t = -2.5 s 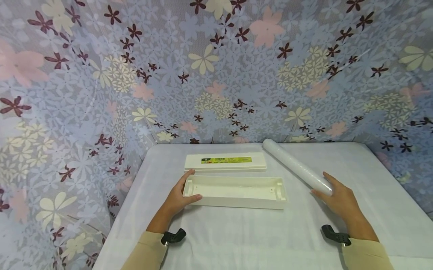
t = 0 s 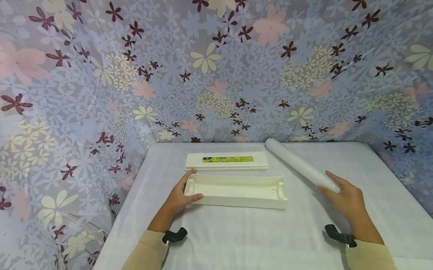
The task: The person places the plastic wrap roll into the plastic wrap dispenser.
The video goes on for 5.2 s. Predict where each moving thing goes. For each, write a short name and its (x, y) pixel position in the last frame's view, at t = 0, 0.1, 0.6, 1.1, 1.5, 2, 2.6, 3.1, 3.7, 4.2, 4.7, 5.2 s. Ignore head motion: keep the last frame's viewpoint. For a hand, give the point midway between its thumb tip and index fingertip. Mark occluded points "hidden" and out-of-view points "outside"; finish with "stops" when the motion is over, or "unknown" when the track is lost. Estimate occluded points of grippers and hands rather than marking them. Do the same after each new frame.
plastic wrap roll: (302, 165) (303, 165) (303, 165) (303, 165) (303, 164) (302, 163) (302, 162) (300, 162) (298, 161) (296, 161) (294, 160) (290, 161)
right hand: (327, 176) (327, 176) (327, 177) (328, 177) (328, 176) (327, 174) (327, 173) (326, 171) (325, 170) (323, 169) (321, 168) (318, 169)

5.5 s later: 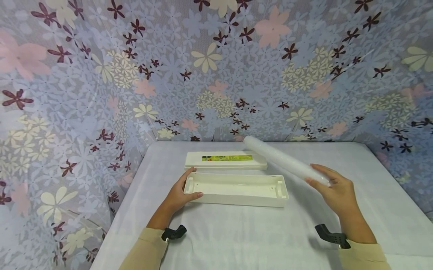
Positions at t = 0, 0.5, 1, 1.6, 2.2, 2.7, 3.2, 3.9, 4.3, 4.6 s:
plastic wrap roll: (287, 161) (284, 161) (281, 161) (279, 161) (278, 161) (275, 162) (272, 163) (268, 166) (264, 167) (261, 169)
right hand: (313, 170) (311, 169) (309, 170) (307, 170) (305, 169) (304, 170) (302, 171) (299, 172) (296, 173) (294, 175)

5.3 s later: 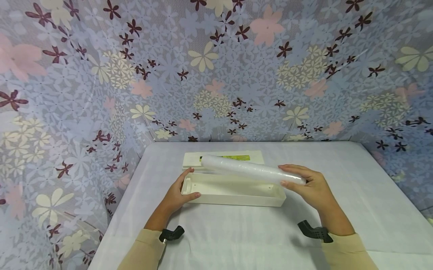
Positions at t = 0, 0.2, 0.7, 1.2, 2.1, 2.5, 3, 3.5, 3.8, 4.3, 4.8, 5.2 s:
plastic wrap roll: (254, 171) (252, 172) (249, 173) (247, 175) (241, 180) (237, 181) (235, 183) stops
right hand: (286, 174) (285, 175) (283, 176) (281, 177) (275, 179) (272, 181) (270, 181) (268, 181) stops

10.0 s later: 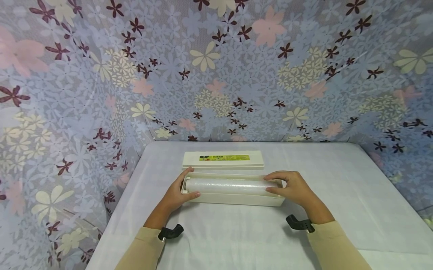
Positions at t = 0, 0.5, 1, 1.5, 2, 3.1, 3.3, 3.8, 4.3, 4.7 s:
left hand: (202, 179) (202, 178) (202, 179) (202, 179) (201, 179) (202, 178) (202, 178) (197, 172) (189, 159) (191, 161)
right hand: (270, 183) (276, 181) (279, 181) (279, 182) stops

